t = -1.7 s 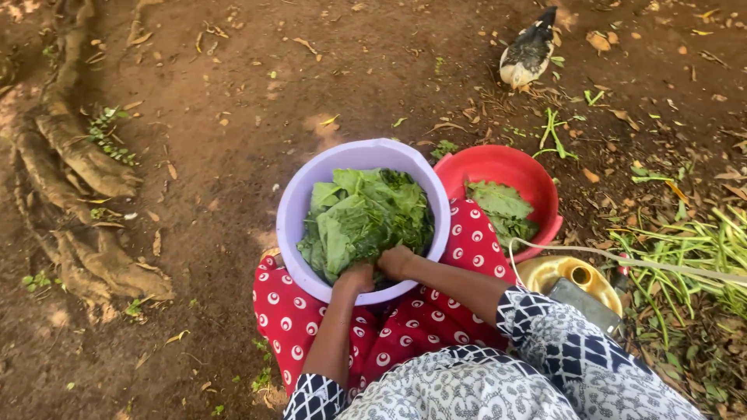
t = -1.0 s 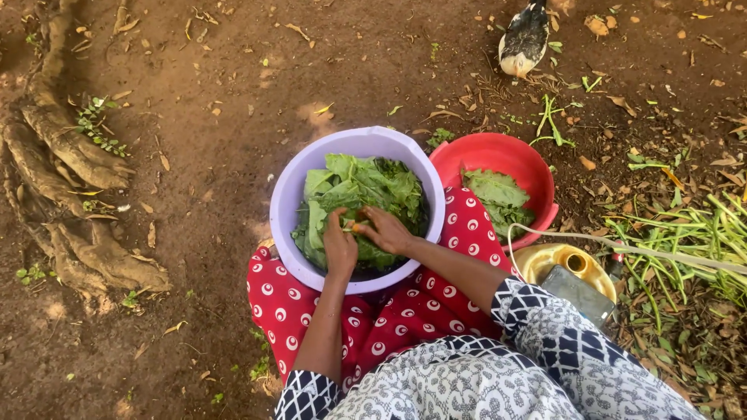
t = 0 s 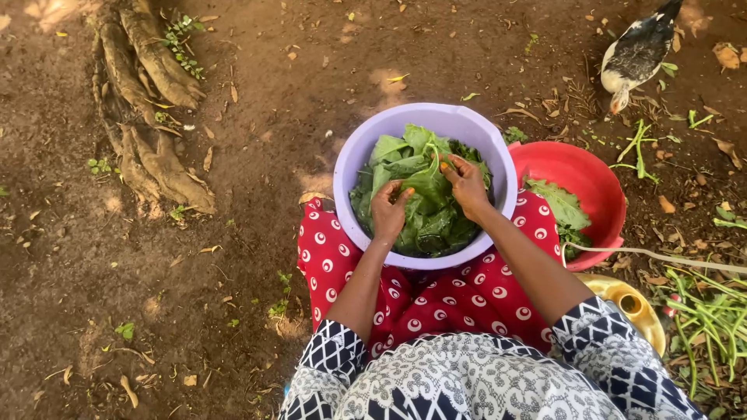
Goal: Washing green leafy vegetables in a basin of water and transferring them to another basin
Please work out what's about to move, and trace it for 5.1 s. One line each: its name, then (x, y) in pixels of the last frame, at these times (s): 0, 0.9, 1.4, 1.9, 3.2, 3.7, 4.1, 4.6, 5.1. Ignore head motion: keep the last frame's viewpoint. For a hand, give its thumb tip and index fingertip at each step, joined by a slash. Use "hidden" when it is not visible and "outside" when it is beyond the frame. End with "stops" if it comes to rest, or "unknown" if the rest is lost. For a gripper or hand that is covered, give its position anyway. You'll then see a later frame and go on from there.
green vegetable leaf: (427, 184) (428, 183) (596, 167) (571, 211) hidden hidden hidden hidden hidden
green vegetable leaf: hidden hidden hidden hidden (409, 192) (407, 188) (432, 188) (416, 182) (417, 180)
left hand: (409, 186)/(406, 180) (403, 186)/(405, 179) (416, 211)/(416, 202) (415, 218)/(415, 219) (398, 189)/(394, 184) (407, 191)/(395, 186) (424, 195)/(418, 179) (396, 189)/(397, 185) (399, 187)/(395, 185)
right hand: (440, 161)/(435, 154) (427, 181)/(430, 162) (581, 162)/(607, 161) (542, 156)/(566, 148) (415, 237)/(420, 231) (424, 236)/(421, 240) (440, 148)/(434, 149) (440, 212)/(442, 209) (439, 192)/(432, 184)

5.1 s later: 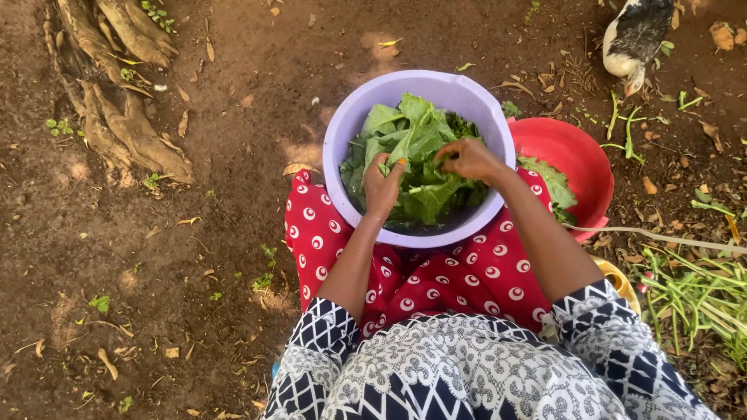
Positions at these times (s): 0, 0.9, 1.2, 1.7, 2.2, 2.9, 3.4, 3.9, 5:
green vegetable leaf: (418, 154) (445, 160) (429, 159) (410, 160) (421, 155) (421, 164) (410, 159) (421, 162) (405, 168)
left hand: (399, 161)/(395, 159) (420, 174)/(414, 168) (404, 165)/(398, 160) (400, 159)/(395, 153) (407, 168)/(399, 153) (419, 165)/(408, 157) (416, 166)/(394, 151) (423, 175)/(398, 155) (377, 154)/(387, 145)
right hand: (440, 168)/(432, 159) (454, 124)/(458, 122) (450, 129)/(455, 110) (411, 147)/(405, 126) (460, 131)/(452, 128) (447, 136)/(438, 135) (412, 138)/(414, 130) (432, 139)/(432, 140) (414, 203)/(412, 177)

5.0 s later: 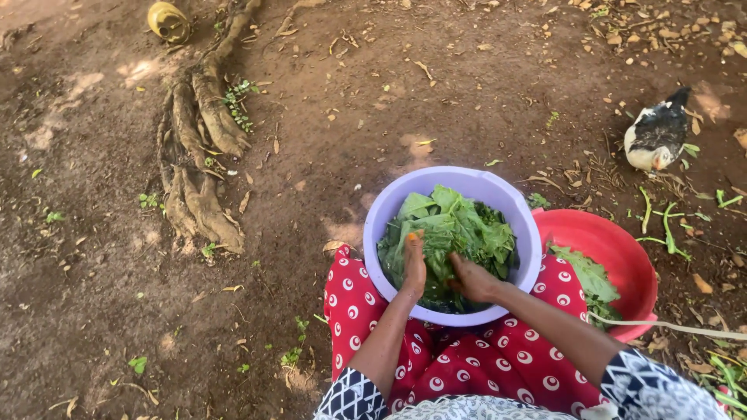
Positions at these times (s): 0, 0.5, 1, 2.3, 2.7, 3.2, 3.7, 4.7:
green vegetable leaf: (437, 250) (437, 252) (437, 247) (572, 184) (575, 269) hidden hidden hidden
left hand: (412, 235)/(421, 228) (412, 237)/(420, 236) (405, 234)/(420, 232) (408, 236)/(421, 236) (427, 244)/(426, 239) (416, 239)/(421, 239) stops
right hand: (445, 283)/(443, 258) (447, 306)/(441, 281) (443, 265)/(440, 227) (560, 200)/(584, 177) (573, 235)/(595, 215) (433, 293)/(445, 291) (431, 288)/(427, 286) (424, 279)/(435, 280)

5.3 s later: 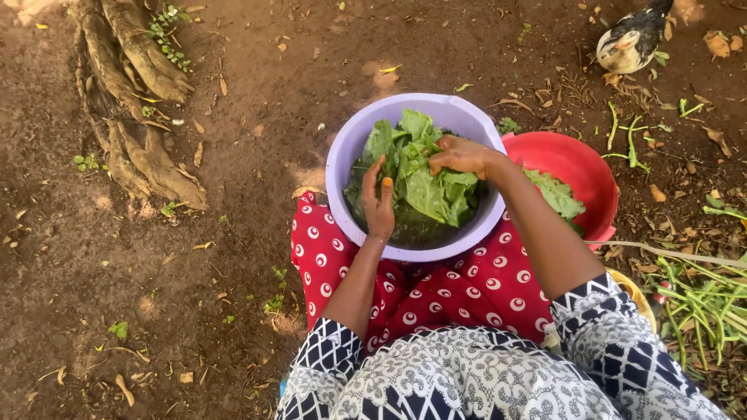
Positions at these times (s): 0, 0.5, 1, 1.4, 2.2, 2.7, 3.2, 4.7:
large green vegetable leaf: (434, 187) (429, 181) (408, 183) (405, 184) (394, 180) (390, 183) (407, 170) (398, 174)
left hand: (387, 174)/(382, 156) (388, 176)/(384, 162) (368, 177)/(364, 175) (366, 170)/(368, 178) (383, 175)/(346, 167) (432, 196)/(417, 183) (413, 185)/(392, 160) (410, 221)/(405, 191)
right hand: (430, 170)/(435, 160) (450, 174)/(446, 160) (444, 171)/(444, 168) (432, 165)/(452, 149) (413, 217)/(421, 218) (418, 231)/(419, 228) (409, 189)/(416, 176) (410, 241)/(411, 233)

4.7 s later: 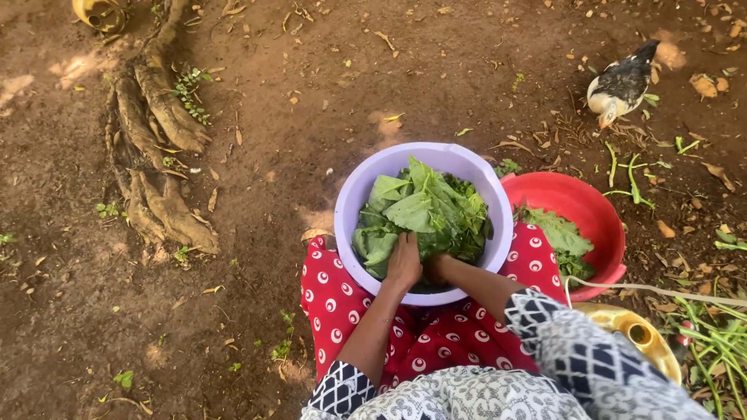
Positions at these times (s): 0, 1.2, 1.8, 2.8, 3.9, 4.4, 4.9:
large green vegetable leaf: (403, 218) (414, 220) (412, 220) (482, 174) (556, 246) stops
broad green vegetable leaf: hidden hidden hidden hidden (395, 252) (416, 245) (401, 231)
left hand: (416, 263)/(410, 234) (407, 225)/(397, 218) (388, 220)/(384, 217) (416, 235)/(418, 226) (395, 273)/(375, 248) (409, 250)/(404, 243) (396, 247)/(376, 240)
right hand: (417, 284)/(417, 275) (445, 213)/(441, 209) (416, 247)/(419, 201) (473, 184)/(492, 175) (410, 272)/(416, 269) (433, 282)/(430, 283) (430, 269)/(428, 270)

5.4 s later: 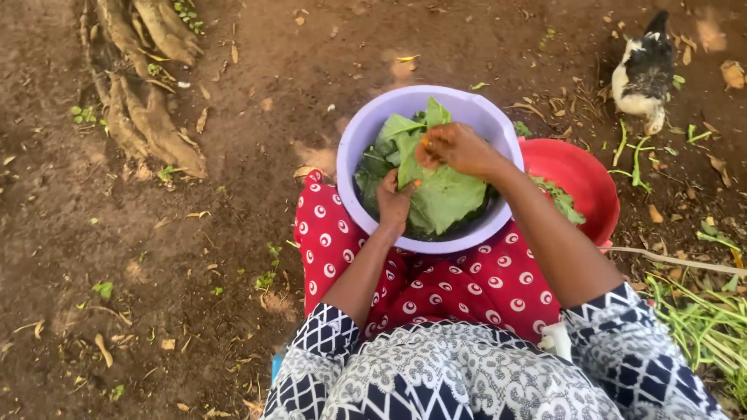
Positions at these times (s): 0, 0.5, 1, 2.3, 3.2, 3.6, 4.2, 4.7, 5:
broad green vegetable leaf: (441, 187) (425, 184) (432, 172) (414, 168) (411, 175) (407, 173) (411, 171) (412, 168) (413, 176)
left hand: (421, 181)/(411, 169) (423, 176)/(392, 159) (419, 178)/(394, 173) (402, 182)/(389, 160) (385, 168)/(380, 170) (393, 168)/(379, 164) (398, 167)/(386, 172) (388, 171)/(383, 171) (394, 171)/(394, 164)
right hand: (424, 143)/(422, 151) (432, 186)/(424, 159) (436, 174)/(444, 149) (432, 189)/(424, 174) (406, 236)/(395, 221) (409, 181)/(406, 176) (405, 194)/(408, 176) (414, 235)/(407, 218) (416, 183)/(416, 165)

